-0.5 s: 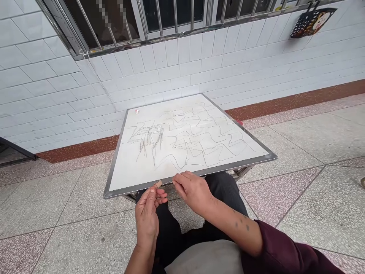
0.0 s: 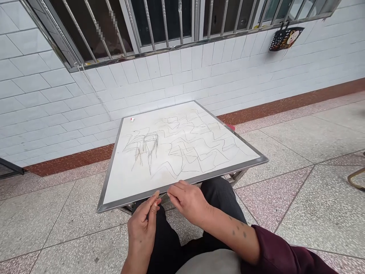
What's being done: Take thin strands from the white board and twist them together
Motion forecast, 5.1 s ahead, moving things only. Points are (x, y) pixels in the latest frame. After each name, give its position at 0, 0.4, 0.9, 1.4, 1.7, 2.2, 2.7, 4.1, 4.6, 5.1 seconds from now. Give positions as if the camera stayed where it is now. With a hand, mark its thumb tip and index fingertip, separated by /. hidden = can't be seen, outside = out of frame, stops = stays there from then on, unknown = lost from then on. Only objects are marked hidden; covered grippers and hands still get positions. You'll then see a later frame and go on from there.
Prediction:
thin wire strand: (165, 194) (165, 196) (165, 193) (165, 198) (165, 197) (166, 198) (172, 194) (225, 148) (224, 149) (223, 151)
left hand: (158, 204)/(157, 192) (156, 205)/(155, 191) (150, 202)/(147, 190) (140, 203)/(139, 192) (143, 205)/(141, 193) (146, 205)/(144, 194) (150, 199)/(147, 190) unknown
right hand: (173, 193)/(172, 199) (175, 193)/(174, 200) (178, 189)/(170, 184) (191, 178)/(174, 181) (181, 189)/(173, 192) (177, 202)/(175, 199) (181, 200)/(179, 197) (221, 154)/(222, 155) (218, 155)/(221, 156) (221, 154)/(227, 150)

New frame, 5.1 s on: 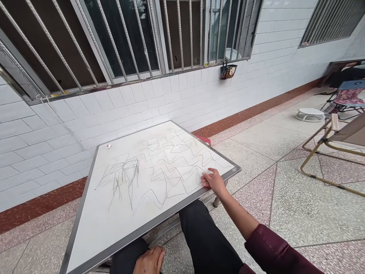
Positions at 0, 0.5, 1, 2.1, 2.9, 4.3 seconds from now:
thin wire strand: (202, 170) (203, 179) stops
thin wire strand: hidden hidden hidden (129, 186) (120, 184) (119, 252)
right hand: (202, 172)/(207, 167) (205, 173)/(212, 165) (132, 183)/(132, 186) (128, 191)/(131, 187) (123, 185)/(120, 183) (121, 250)/(122, 255)

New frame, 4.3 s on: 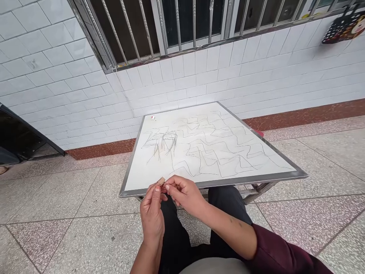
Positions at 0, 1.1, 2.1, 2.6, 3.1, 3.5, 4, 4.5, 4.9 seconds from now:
thin wire strand: (164, 188) (169, 192) (173, 200) (175, 202) (177, 201) (179, 200) (179, 198) (178, 199) (182, 199)
left hand: (160, 187)/(162, 180) (163, 185)/(159, 177) (170, 191)/(167, 184) (171, 192)/(170, 186) (176, 194)/(174, 187) (178, 194)/(177, 187) (178, 195)/(176, 187) stops
right hand: (166, 187)/(166, 191) (171, 200)/(171, 205) (175, 205)/(175, 209) (178, 206)/(175, 210) (181, 208)/(177, 212) (182, 204)/(181, 208) (184, 204)/(180, 208) (181, 204)/(178, 208) (184, 198)/(184, 197)

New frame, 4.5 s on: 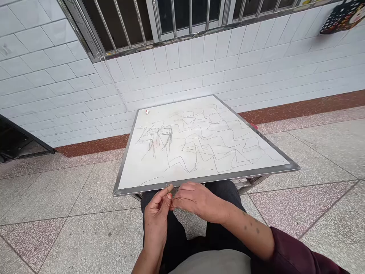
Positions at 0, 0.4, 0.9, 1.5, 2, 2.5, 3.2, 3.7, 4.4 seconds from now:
thin wire strand: (172, 199) (177, 199) (176, 198) (175, 198) (180, 202) (177, 199) (172, 198) (172, 199) (178, 192)
left hand: (171, 195)/(170, 186) (174, 196)/(169, 185) (175, 197)/(168, 184) (172, 196)/(166, 185) (179, 201)/(171, 185) (174, 196)/(166, 183) (171, 199)/(166, 186) (173, 198)/(169, 185) (166, 188)/(165, 181)
right hand: (176, 204)/(173, 208) (179, 198)/(179, 196) (180, 195)/(178, 197) (182, 192)/(182, 192) (187, 189)/(186, 191) (181, 192)/(180, 190) (175, 196)/(175, 198) (174, 200)/(174, 200) (181, 199)/(182, 197)

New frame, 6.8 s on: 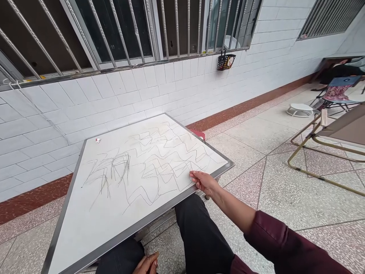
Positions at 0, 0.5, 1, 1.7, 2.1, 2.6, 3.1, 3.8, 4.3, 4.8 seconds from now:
thin pale wire strand: hidden hidden hidden hidden hidden (122, 189) (114, 203) (127, 260) (131, 267) (143, 273)
right hand: (192, 172)/(192, 173) (192, 171)/(193, 177) (177, 214)/(180, 223) (129, 208)/(129, 211) (123, 195)/(127, 192) (123, 196)/(124, 193) (113, 204)/(113, 200) (113, 262)/(117, 256) (123, 255)/(125, 254) (126, 245)/(124, 247)

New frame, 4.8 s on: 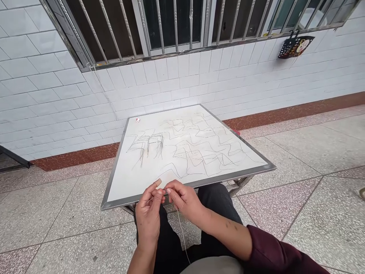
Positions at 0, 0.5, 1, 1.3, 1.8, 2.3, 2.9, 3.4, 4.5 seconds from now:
thin pale wire strand: (178, 213) (184, 212) (199, 195) (192, 207) (192, 209) (194, 209) (194, 215) (192, 215) (177, 219)
left hand: (160, 190)/(157, 181) (161, 190)/(158, 181) (142, 191)/(137, 180) (162, 191)/(160, 180) (166, 198)/(165, 180) (163, 199)/(160, 180) (170, 198)/(168, 179) (165, 198)/(165, 178) (159, 194)/(152, 185)
right hand: (167, 191)/(164, 193) (172, 190)/(169, 193) (188, 174)/(185, 175) (178, 187)/(176, 190) (176, 191)/(173, 195) (175, 189)/(173, 194) (176, 191)/(174, 195) (175, 192)/(172, 196) (165, 204)/(168, 199)

